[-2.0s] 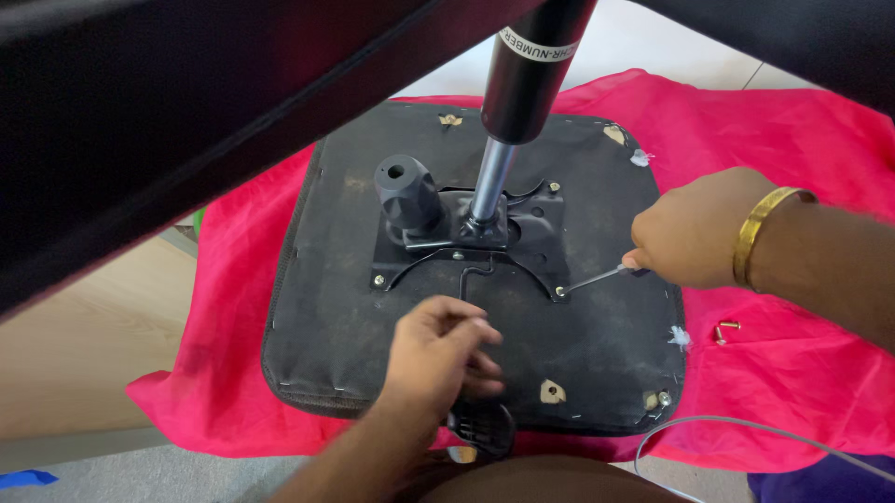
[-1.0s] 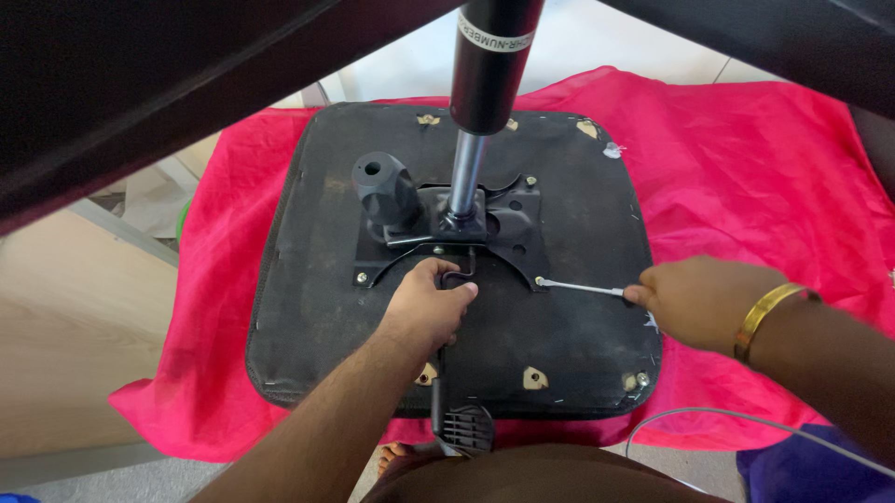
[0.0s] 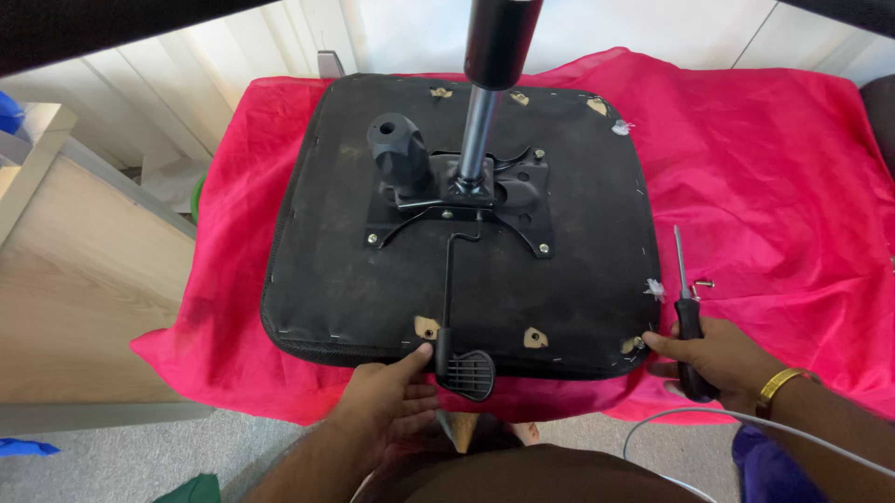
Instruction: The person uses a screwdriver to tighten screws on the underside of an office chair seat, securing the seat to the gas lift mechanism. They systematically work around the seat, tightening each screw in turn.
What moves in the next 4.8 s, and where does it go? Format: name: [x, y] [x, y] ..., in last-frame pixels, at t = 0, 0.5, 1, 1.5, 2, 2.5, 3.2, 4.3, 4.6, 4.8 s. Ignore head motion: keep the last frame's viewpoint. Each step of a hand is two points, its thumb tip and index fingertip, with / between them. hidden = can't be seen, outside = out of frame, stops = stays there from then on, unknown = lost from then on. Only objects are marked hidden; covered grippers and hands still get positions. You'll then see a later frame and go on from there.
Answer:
black-handled screwdriver: [688, 313] [721, 348] [728, 314] [760, 303] [739, 325] [733, 326] [731, 327] [718, 324] [697, 322] [685, 298]
left hand: [423, 349]/[429, 375] [420, 363]/[419, 395] [548, 343]/[528, 338] [543, 350]/[557, 326] [536, 325]/[548, 319] stops
right hand: [652, 338]/[668, 347] [764, 395]/[740, 344] [742, 339]/[778, 308] [765, 306]/[796, 271] [757, 323]/[783, 287] [753, 330]/[772, 297] [748, 328]/[771, 300] [722, 326]/[745, 309] [709, 342]/[702, 321] [673, 324]/[699, 278]

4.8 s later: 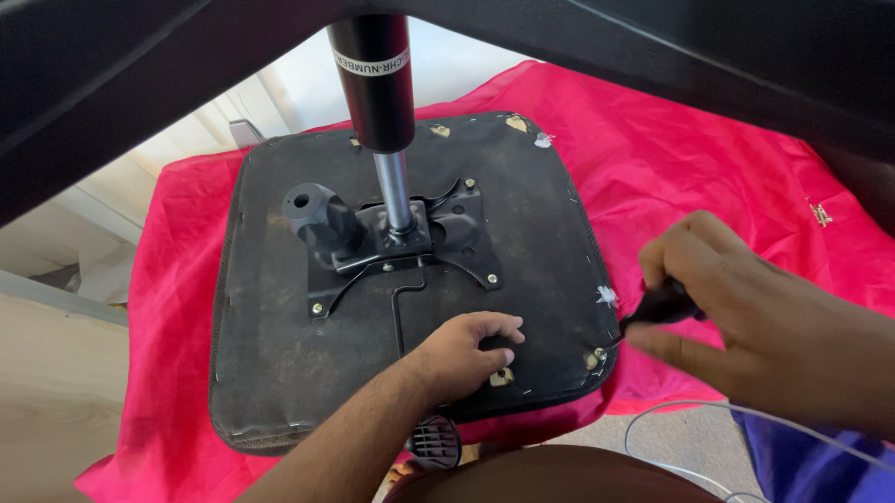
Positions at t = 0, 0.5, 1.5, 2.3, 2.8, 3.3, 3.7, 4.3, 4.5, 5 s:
black-handled screwdriver: [647, 313] [633, 308] [640, 317] [653, 316] [666, 311] [666, 307] [672, 301] [670, 291] stops
left hand: [511, 358]/[521, 348] [511, 356]/[520, 344] [595, 346]/[598, 296] [631, 356]/[645, 313] [611, 300]/[654, 272] [642, 313]/[695, 263] [656, 337]/[684, 279] [667, 334]/[678, 286] [668, 336]/[674, 287] [653, 332]/[665, 293]
right hand: [643, 342]/[655, 291] [628, 323]/[627, 282] [650, 325]/[644, 286] [689, 336]/[660, 297] [698, 321]/[693, 284] [695, 319]/[691, 289] [710, 314]/[696, 271] [694, 305]/[696, 278] [691, 304]/[692, 262] [693, 299]/[689, 271]

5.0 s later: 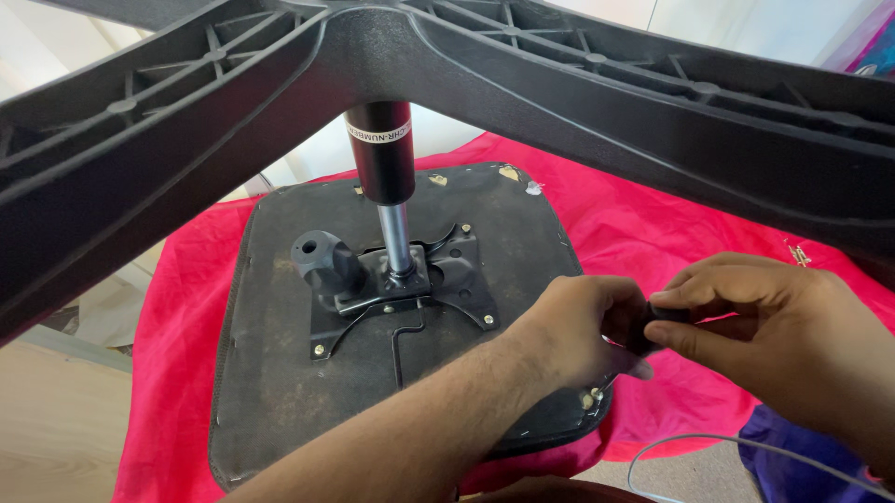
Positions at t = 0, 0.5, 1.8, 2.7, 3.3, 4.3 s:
black-handled screwdriver: [647, 327] [641, 330] [637, 328] [640, 332] [639, 333] [545, 312]
left hand: [632, 368]/[642, 329] [642, 376]/[636, 331] [639, 376]/[628, 324] [637, 374]/[647, 319] [637, 374]/[634, 323] [573, 332]/[546, 306]
right hand: [665, 336]/[660, 309] [664, 342]/[660, 313] [657, 354]/[652, 312] [669, 356]/[659, 320] [660, 358]/[647, 320] [598, 393]/[605, 373]

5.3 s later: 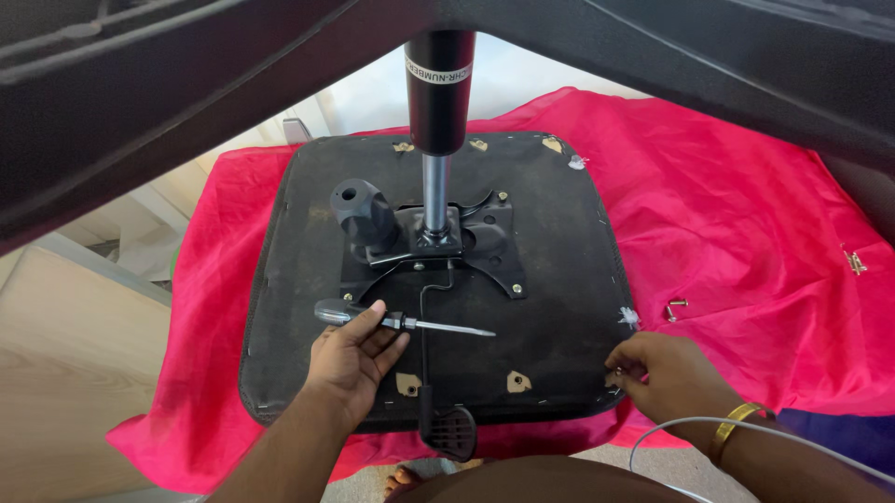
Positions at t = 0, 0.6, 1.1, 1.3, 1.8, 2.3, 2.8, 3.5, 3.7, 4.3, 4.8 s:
black-handled screwdriver: [399, 321] [399, 326] [401, 324] [401, 325] [403, 326] [402, 326] [399, 325] [394, 325] [393, 324] [368, 341] [230, 438]
small silver screw: [618, 372] [617, 373] [621, 372] [619, 376] [624, 375] [617, 377] [615, 375] [626, 373] [651, 363] [700, 342] [712, 364]
left hand: [377, 306]/[369, 314] [379, 307]/[372, 314] [382, 305]/[374, 312] [381, 307]/[374, 315] [383, 304]/[374, 313] [382, 305]/[376, 312] [380, 303]/[373, 312] [372, 307]/[367, 313] [369, 308]/[364, 312] [341, 328]/[336, 319] [192, 376]/[196, 388]
right hand: [603, 377]/[607, 360] [607, 378]/[617, 364] [616, 378]/[615, 356] [611, 378]/[613, 368] [616, 385]/[612, 363] [615, 382]/[617, 368] [611, 382]/[616, 375] [610, 380]/[609, 371] [620, 385]/[615, 384] [698, 349]/[697, 333] [640, 368]/[633, 366]

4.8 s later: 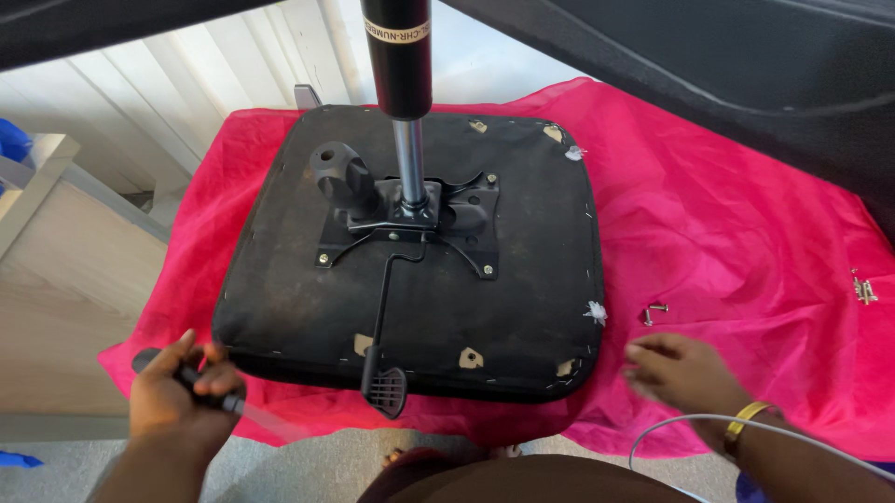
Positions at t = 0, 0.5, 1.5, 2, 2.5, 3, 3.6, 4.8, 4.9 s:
black-handled screwdriver: [224, 400] [272, 439] [324, 431] [308, 425] [332, 466] [320, 462] outside [318, 500] outside
black office chair (seat with gas lift and base): [413, 247] [423, 255] [416, 258] [408, 272] [410, 289] [401, 301] [430, 292] [447, 274] [449, 282]
small silver screw: [710, 342] [734, 364] stops
left hand: [189, 337]/[192, 349] [269, 357]/[262, 377] [326, 357]/[318, 383] [292, 348]/[303, 377] [361, 385]/[361, 404] [347, 387]/[334, 402] [392, 414]/[389, 443] [339, 427]/[316, 446] [345, 433]/[321, 453]
right hand: [633, 353]/[628, 352] [614, 331]/[610, 323] [589, 346]/[581, 342] [548, 363]/[544, 364] [560, 327]/[555, 334] [530, 367]/[551, 387] [595, 290]/[588, 299] [608, 245]/[605, 262] [600, 249]/[608, 250]

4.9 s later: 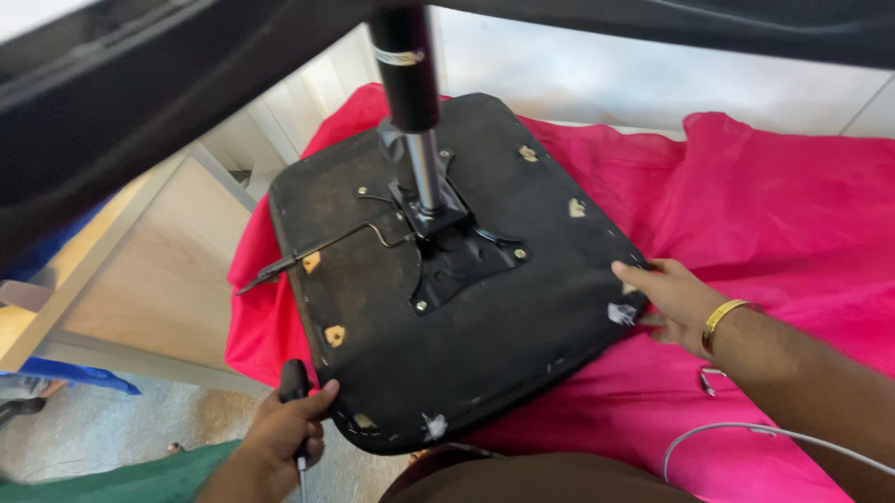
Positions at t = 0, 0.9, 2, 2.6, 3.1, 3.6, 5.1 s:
black-handled screwdriver: [299, 444] [299, 428] [295, 431] [283, 442] [290, 350] [551, 275] [584, 228]
left hand: [334, 384]/[309, 396] [345, 373]/[311, 392] [340, 369]/[325, 395] [298, 359]/[297, 396] [306, 315]/[305, 297] [538, 303]/[525, 268] [514, 331]/[514, 259]
right hand: [620, 270]/[633, 275] [621, 290]/[632, 297] [618, 298]/[622, 297] [619, 299]/[622, 299] [604, 293]/[630, 236] [560, 265]/[568, 250] [601, 227]/[624, 197]

